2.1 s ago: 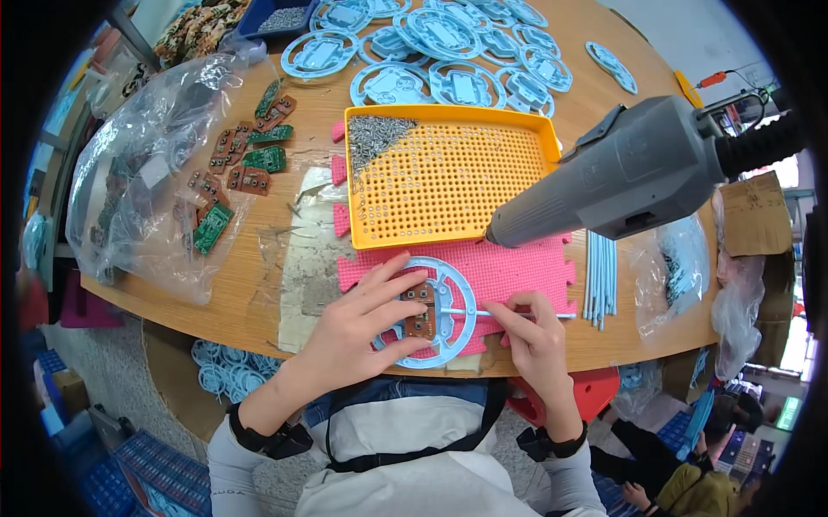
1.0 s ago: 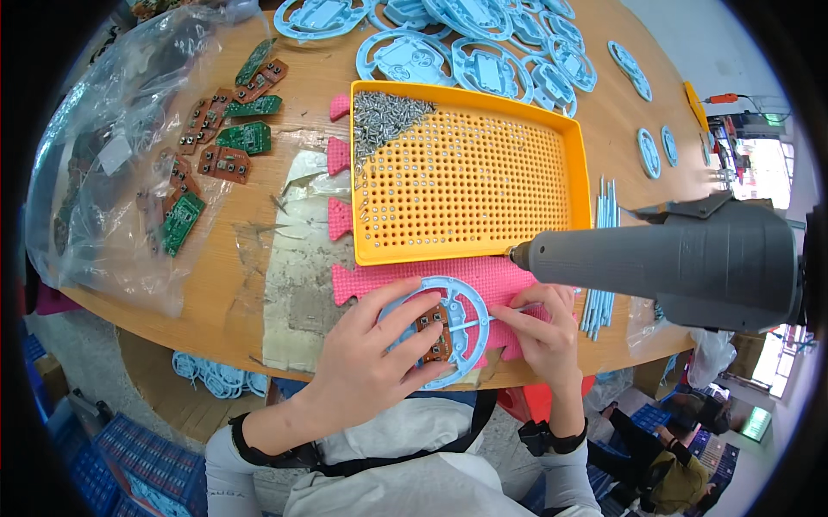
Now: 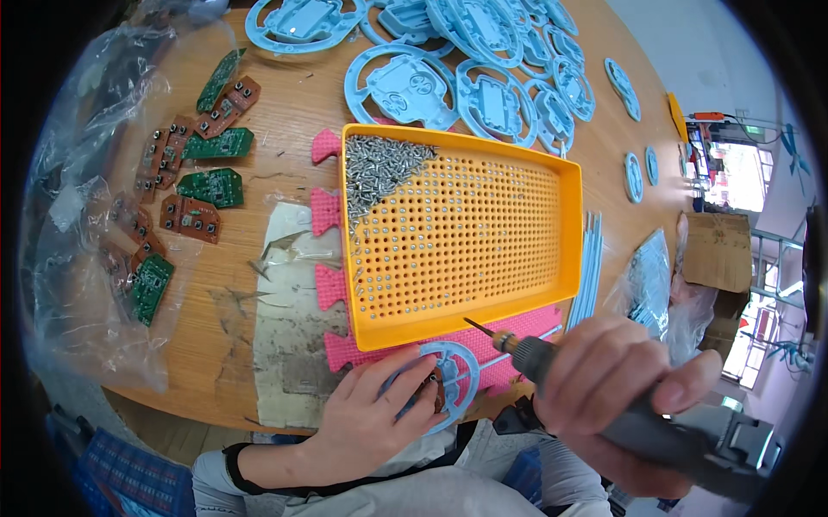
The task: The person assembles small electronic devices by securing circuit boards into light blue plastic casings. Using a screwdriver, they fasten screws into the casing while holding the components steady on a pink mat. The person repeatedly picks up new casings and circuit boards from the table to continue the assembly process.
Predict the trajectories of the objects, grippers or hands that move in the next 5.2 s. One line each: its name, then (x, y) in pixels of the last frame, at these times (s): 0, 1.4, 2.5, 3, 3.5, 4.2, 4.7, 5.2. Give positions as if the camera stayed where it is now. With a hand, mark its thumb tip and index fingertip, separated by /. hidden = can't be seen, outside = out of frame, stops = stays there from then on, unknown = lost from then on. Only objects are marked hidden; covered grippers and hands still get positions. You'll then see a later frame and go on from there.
gray electric screwdriver: (634, 411) (610, 459) (530, 465) (621, 408) (604, 403) (610, 477) (522, 489) (500, 491)
right hand: (659, 499)/(669, 393) outside/(641, 491) outside/(527, 494) (614, 501)/(631, 399) (576, 502)/(581, 384) outside outside outside

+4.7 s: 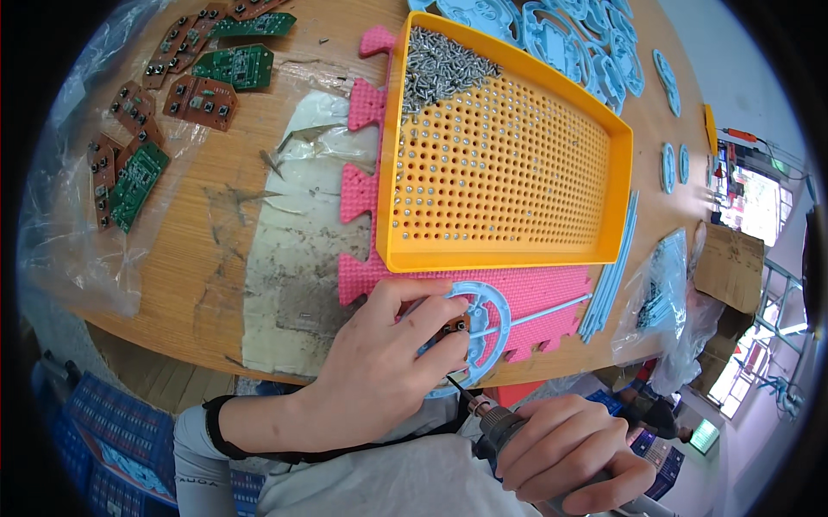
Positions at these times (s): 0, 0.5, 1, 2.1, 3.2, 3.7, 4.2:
gray electric screwdriver: (550, 472) (526, 473) (657, 447) (658, 454) (547, 462) (665, 401) (651, 357)
thin light blue rod: (536, 315) (533, 316) (537, 316) (537, 314) (534, 316) (529, 319) (518, 321)
right hand: outside/(573, 511) outside outside/(700, 505) outside/(731, 503) outside/(552, 501) (692, 495)/(732, 421) (666, 382)/(640, 328)

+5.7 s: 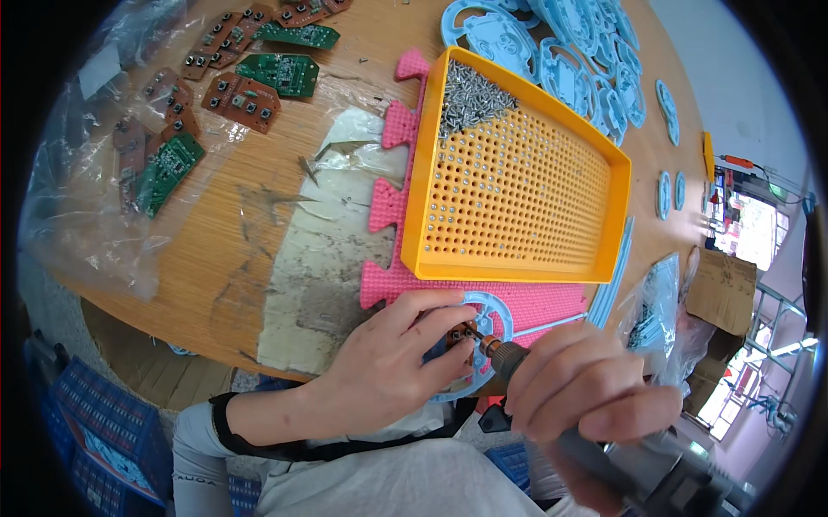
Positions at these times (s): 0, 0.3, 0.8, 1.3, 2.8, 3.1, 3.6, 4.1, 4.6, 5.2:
gray electric screwdriver: (602, 433) (669, 470) (709, 361) (711, 347) stops
light blue round casing base: (462, 345) (461, 346) (439, 343) (424, 345) (448, 355) (446, 354) (438, 353) (440, 351) (465, 426) (446, 400)
light blue round casing cover: (664, 194) (664, 194) (664, 194) (629, 166) (441, 329) (440, 331) (428, 335) (428, 337) (444, 406) (426, 382)
brown circuit board: (458, 339) (456, 338) (431, 335) (414, 344) hidden hidden hidden hidden hidden hidden
thin light blue rod: (540, 327) (535, 332) (528, 339) (516, 333) (556, 344) (556, 342) (549, 333) (547, 333) (594, 384) (562, 353)
left hand: (454, 374)/(459, 349) (459, 368)/(468, 345) (428, 363)/(440, 343) (417, 357)/(430, 340) (390, 362)/(403, 305) (392, 364)/(395, 305) (407, 354)/(414, 292) (424, 358)/(420, 300) (493, 457)/(522, 412) (490, 441)/(491, 398)
right hand: (558, 461)/(566, 432) outside/(616, 462) (654, 319)/(630, 219) (636, 162)/(643, 173) (459, 383)/(430, 353) (457, 384)/(428, 353) (413, 391)/(406, 304) (410, 384)/(406, 302) (487, 401)/(496, 383) (458, 420)/(469, 380)

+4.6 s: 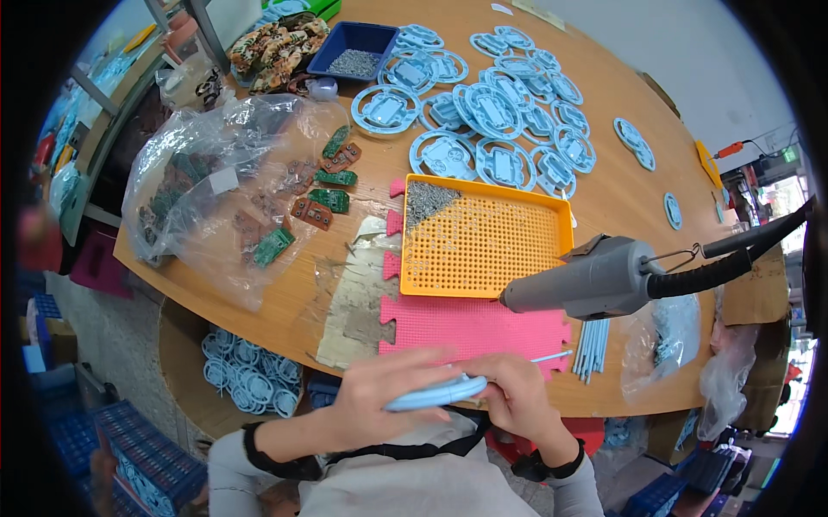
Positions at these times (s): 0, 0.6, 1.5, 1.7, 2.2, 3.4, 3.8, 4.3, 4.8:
gray electric screwdriver: (585, 282) (585, 282) (578, 295) (567, 266) (509, 229) (536, 336) (517, 332) (556, 304) (506, 210)
light blue round casing base: (436, 390) (422, 370) (449, 350) (453, 355) (456, 363) stops
light blue round casing cover: (437, 398) (424, 378) (446, 338) (450, 344) (453, 354) stops
thin light blue rod: (537, 359) (520, 348) (500, 336) (508, 336) stops
left hand: (451, 406)/(458, 362) (435, 378)/(439, 355) (447, 395)/(480, 373) (450, 395)/(485, 374) (453, 396)/(487, 374) (445, 407)/(483, 385) (445, 405)/(480, 384) (447, 400)/(490, 380) (450, 398)/(487, 378)
right hand: (465, 389)/(462, 366) (446, 407)/(449, 371) (555, 310)/(559, 261) (614, 293)/(581, 217) (531, 267)/(507, 190) (504, 366)/(551, 320) (521, 391)/(507, 312) (578, 347)/(542, 285) (517, 242)/(494, 180)

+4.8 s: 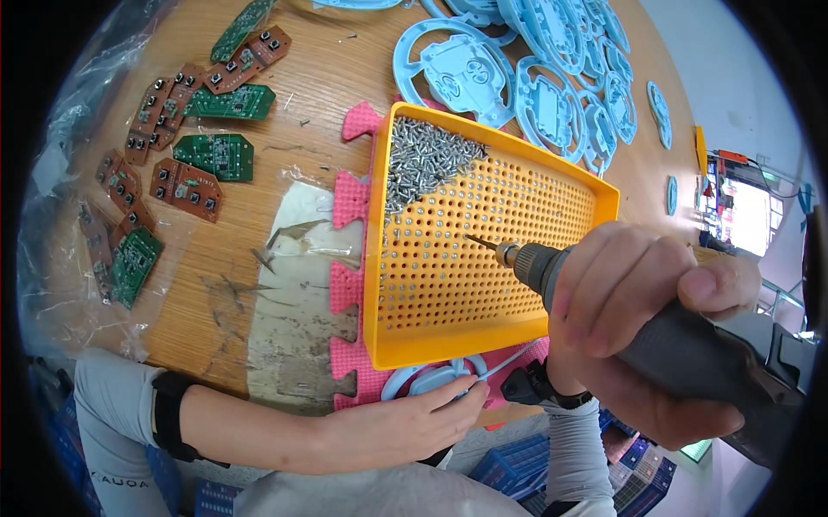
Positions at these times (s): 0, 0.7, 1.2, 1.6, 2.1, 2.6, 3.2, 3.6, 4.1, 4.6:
gray electric screwdriver: (660, 330) (653, 459) (571, 484) (544, 488) (545, 487) (665, 451) (660, 331) (668, 370) (559, 496) (526, 488)
left hand: (430, 432)/(475, 407) (429, 435)/(467, 412) (431, 433)/(452, 410) (432, 431)/(456, 405) (433, 430)/(447, 408) (435, 430)/(467, 406) stops
right hand: (675, 465)/(695, 294) (676, 501)/(686, 477) outside/(589, 507) outside outside outside/(716, 482) (688, 464)/(696, 267) (709, 488)/(748, 334) outside/(577, 515) outside

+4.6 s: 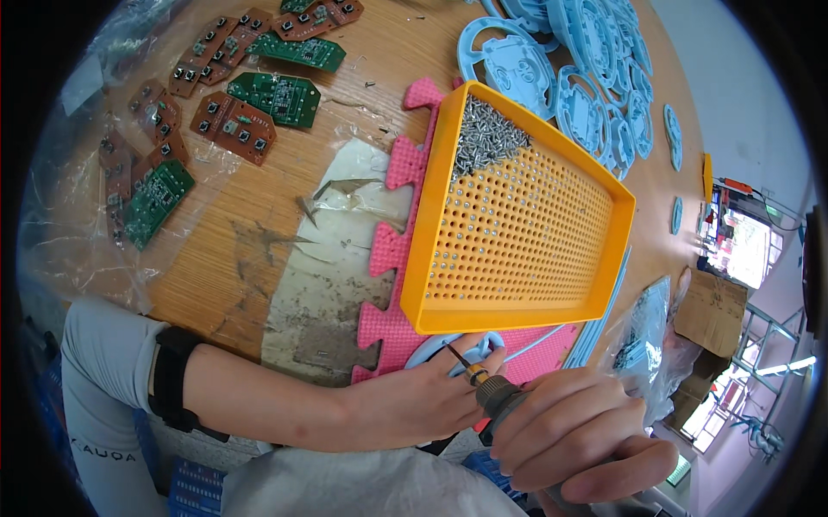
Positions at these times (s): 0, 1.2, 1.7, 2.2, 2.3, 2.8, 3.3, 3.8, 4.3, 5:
gray electric screwdriver: (569, 452) (678, 354) (678, 333) (561, 499) (536, 499) (503, 494) (567, 497) (689, 345) (701, 363) (529, 502)
left hand: (445, 419)/(481, 391) (447, 415)/(486, 389) (447, 413)/(481, 389) (438, 430)/(482, 398) (438, 425)/(481, 397) (443, 415)/(490, 396) (441, 427)/(488, 399) (443, 420)/(481, 379) (451, 415)/(483, 384) (457, 398)/(477, 377)
right hand: outside/(586, 483) (714, 445)/(720, 313) (713, 452)/(717, 275) outside outside outside outside (717, 445)/(724, 283) (707, 477)/(732, 322) outside

